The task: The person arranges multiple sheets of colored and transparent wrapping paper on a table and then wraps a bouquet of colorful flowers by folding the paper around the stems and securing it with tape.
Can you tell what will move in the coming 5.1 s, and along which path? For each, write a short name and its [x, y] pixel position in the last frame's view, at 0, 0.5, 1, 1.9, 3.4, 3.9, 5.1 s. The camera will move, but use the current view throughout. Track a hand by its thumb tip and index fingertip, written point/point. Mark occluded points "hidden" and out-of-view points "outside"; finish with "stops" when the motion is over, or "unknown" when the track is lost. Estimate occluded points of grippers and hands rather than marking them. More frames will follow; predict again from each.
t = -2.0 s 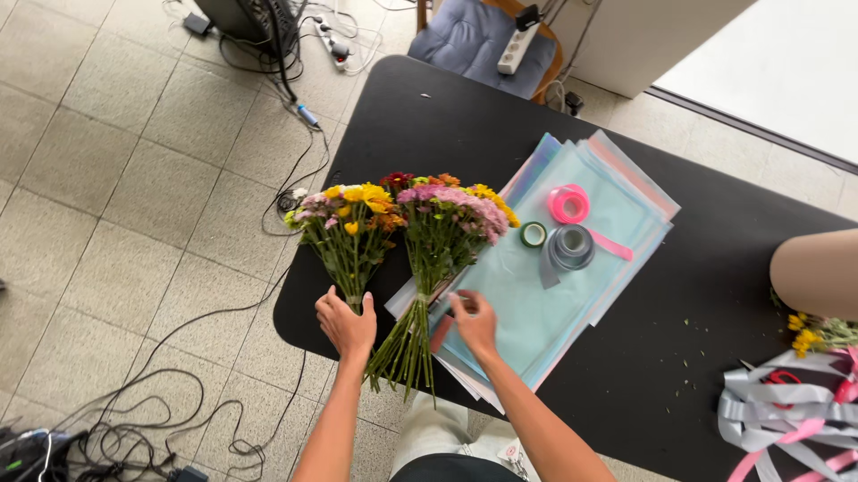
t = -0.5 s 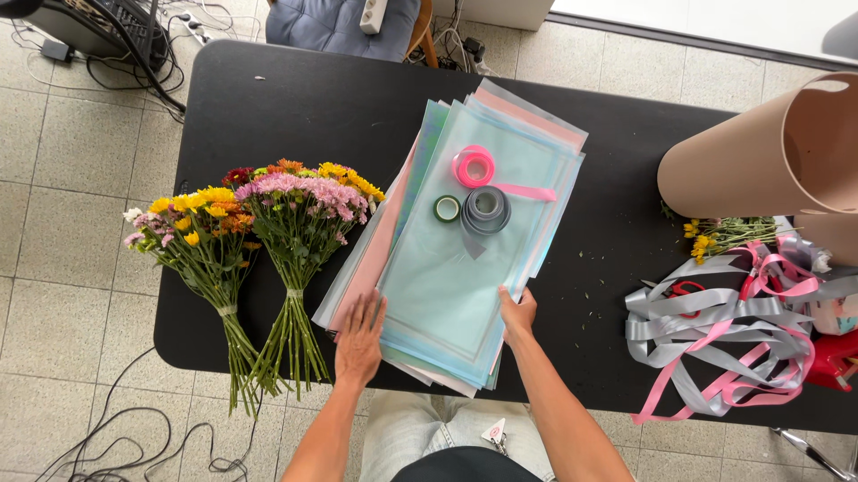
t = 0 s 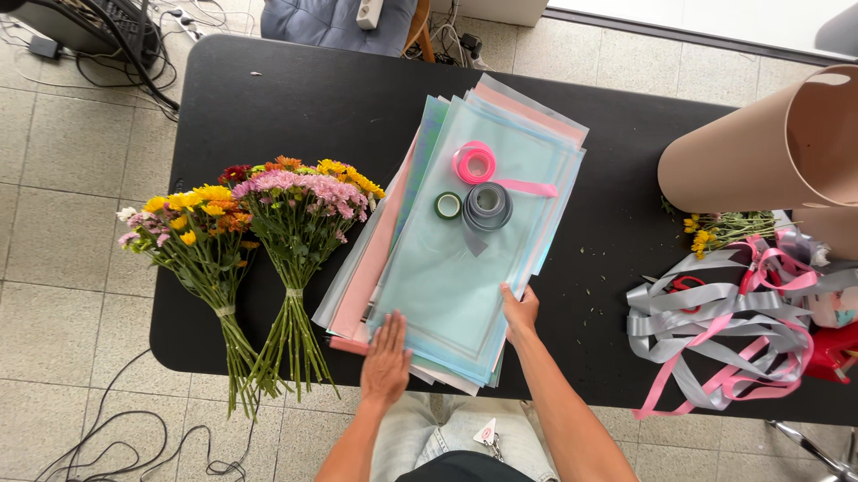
pink ribbon roll: [473, 163] [473, 163] [473, 163] [473, 163] [473, 163] [473, 163] [339, 310]
gray ribbon roll: [487, 206] [487, 206] [487, 206] [487, 206] [473, 236] [513, 278] [369, 287]
stack of colored wrapping sheets: [459, 238] [463, 238] [455, 243] [438, 231] [437, 216] stops
translucent blue-edged wrapping sheet: [472, 238] [480, 238] [472, 244] [452, 232] [445, 218] stops
left hand: [409, 348]/[400, 317] [382, 332]/[366, 302] [388, 293]/[379, 292] [368, 298]/[342, 275] [403, 338]/[378, 309] [455, 279]/[447, 235] [353, 298]/[334, 306]
right hand: [504, 283]/[506, 283] [513, 286]/[518, 287] [497, 292]/[503, 289] [479, 289]/[484, 278] [467, 252]/[480, 220] [512, 300]/[527, 270] [380, 308]/[366, 269]

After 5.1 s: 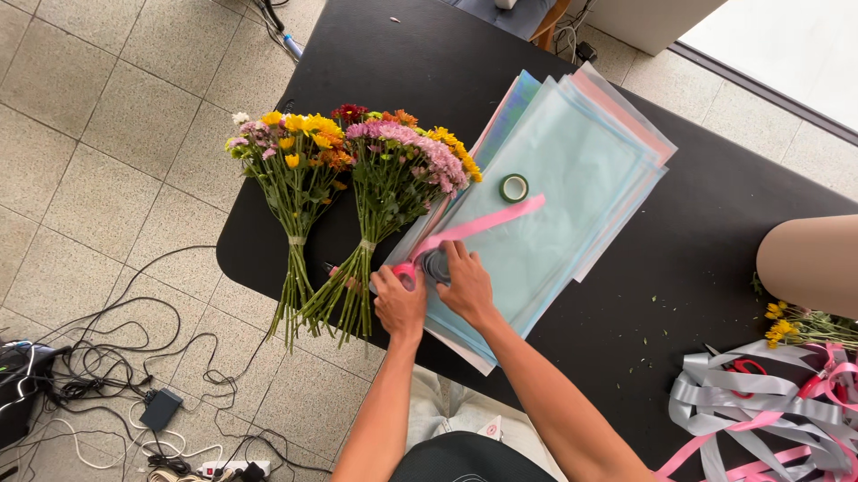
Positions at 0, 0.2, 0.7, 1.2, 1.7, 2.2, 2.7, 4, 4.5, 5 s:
gray ribbon roll: [437, 265] [422, 246] [417, 238] stops
green tape roll: [513, 189] [513, 189] [513, 189] [483, 202] [438, 208] stops
translucent blue-edged wrapping sheet: [536, 221] [536, 221] [536, 221] [536, 221] [536, 221] [536, 221] [536, 221] [520, 226] [532, 236] [558, 253]
left hand: [419, 270]/[396, 271] [422, 274]/[396, 263] [440, 288]/[424, 268] [462, 312]/[462, 285] [464, 319]/[463, 286] [461, 324]/[458, 293] [455, 334]/[454, 305] [438, 329]/[445, 296] [436, 312]/[438, 279] [513, 348]/[505, 319]
right hand: [443, 288]/[442, 247] [433, 269]/[418, 233] [493, 236]/[495, 210] [481, 220]/[478, 215] [520, 258]/[536, 245] [534, 295]/[542, 297] [529, 303]/[539, 302] [504, 323]/[515, 325] [551, 336]/[554, 335] [595, 356]/[593, 352]

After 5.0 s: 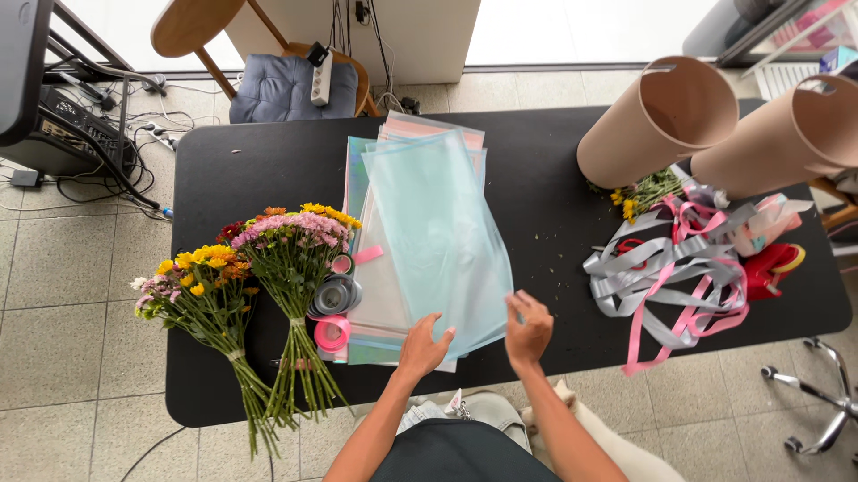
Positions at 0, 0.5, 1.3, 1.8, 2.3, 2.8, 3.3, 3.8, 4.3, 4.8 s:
translucent blue-edged wrapping sheet: [436, 241] [431, 245] [413, 249] [406, 251] [456, 252] [487, 256] [474, 252] [485, 245] [496, 241] [497, 240]
translucent blue-edged wrapping sheet: hidden [471, 238] [471, 238] [471, 238] [458, 249] [448, 240] stops
left hand: [455, 331]/[440, 316] [451, 298]/[450, 299] [401, 309]/[387, 306] [393, 315]/[379, 310] [402, 314]/[394, 303] [404, 344]/[402, 339] [421, 345]/[417, 341] [456, 345]/[456, 344] [462, 335]/[456, 331] [438, 308]/[428, 307]
right hand: [510, 298]/[509, 297] [469, 332]/[466, 314] [491, 296]/[498, 296] [487, 300]/[490, 297] [567, 286]/[566, 285] [604, 276]/[600, 276] [595, 293]/[601, 304] [554, 297]/[566, 298] [565, 288]/[576, 293] [577, 292]/[581, 285]

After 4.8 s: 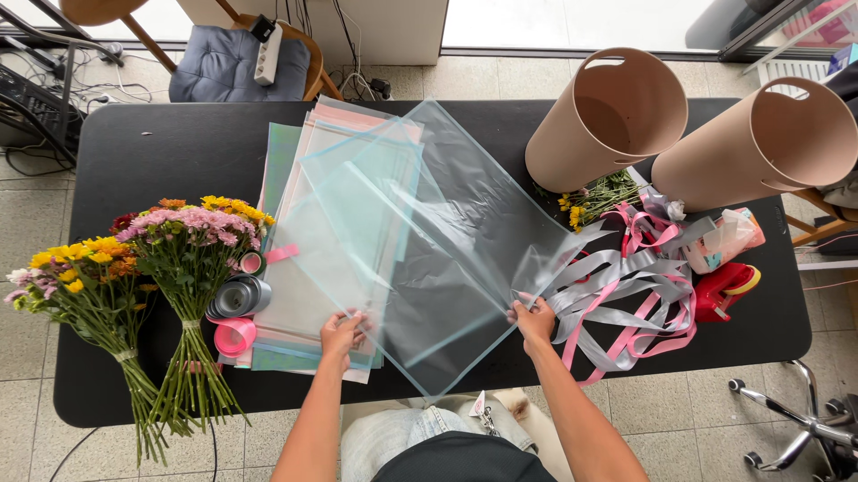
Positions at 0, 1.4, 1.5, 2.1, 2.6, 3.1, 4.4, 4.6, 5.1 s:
translucent blue-edged wrapping sheet: [432, 244] [409, 248] [409, 255] [412, 256] [423, 254] [426, 255] [421, 251] [419, 254] [425, 244]
left hand: [361, 314]/[354, 311] [349, 314]/[337, 303] [344, 314]/[323, 299] [311, 292]/[310, 290] [357, 299]/[351, 277] [401, 292]/[393, 256] [465, 237]/[472, 245] [461, 218]/[462, 222] [483, 222]/[493, 189]
right hand: [517, 302]/[522, 295] [508, 301]/[520, 298] [523, 292]/[538, 289] [517, 261]/[520, 259] [470, 269]/[471, 265] [489, 278]/[485, 271] [468, 343]/[470, 331] [466, 350]/[469, 339] [472, 340]/[471, 338]

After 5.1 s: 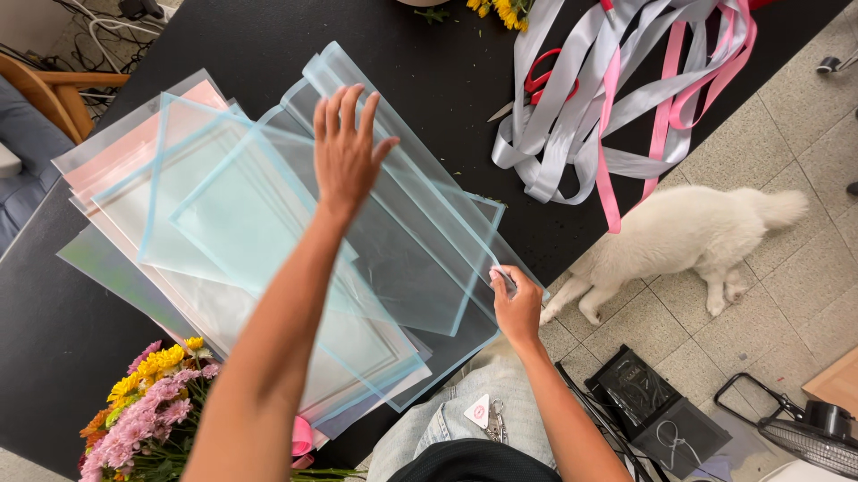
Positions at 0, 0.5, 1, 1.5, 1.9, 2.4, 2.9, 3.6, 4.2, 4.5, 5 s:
left hand: [399, 139]/[373, 92] [442, 215]/[418, 176] [461, 211]/[435, 167] [465, 213]/[438, 167] [470, 213]/[434, 165] [471, 197]/[440, 151] [470, 193]/[442, 150] [469, 196]/[440, 156] [478, 206]/[451, 171] [478, 205]/[449, 172] [477, 204]/[452, 182]
right hand: [494, 275]/[491, 270] [497, 275]/[498, 272] [511, 275]/[510, 278] [504, 242]/[512, 239] [492, 216]/[491, 210] [485, 225]/[484, 222] [493, 222]/[494, 219] [529, 267]/[529, 264] [560, 158]/[557, 158] [546, 86]/[538, 80] [559, 101]/[551, 81]

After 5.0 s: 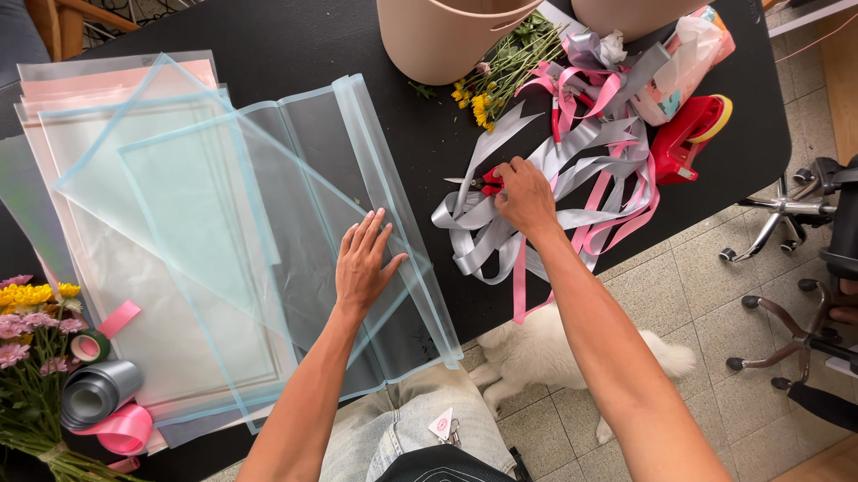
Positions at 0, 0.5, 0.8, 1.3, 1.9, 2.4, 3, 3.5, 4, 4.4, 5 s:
red-handled pruning shears: [560, 110] [566, 118] [548, 132] [391, 190] [352, 220] [356, 222] [358, 223] [359, 222] [360, 222] [366, 233] [357, 241]
left hand: [406, 253]/[390, 226] [407, 253]/[393, 235] [406, 251]/[393, 235] [403, 258]/[398, 245] [401, 262]/[399, 262] [371, 245]/[373, 241] [368, 241]/[377, 244] [368, 240]/[376, 241] [369, 240]/[380, 244] [377, 252]/[385, 255] [367, 292]/[357, 283]
right hand: [502, 195]/[499, 177] [557, 142]/[564, 138] [543, 155]/[545, 155] [418, 224]/[416, 220] [385, 241]/[390, 243] [410, 233]/[410, 230] [417, 281]/[428, 274] [422, 309]/[421, 307] [423, 311]/[421, 309] [423, 309]/[421, 308] [419, 295]/[434, 291]

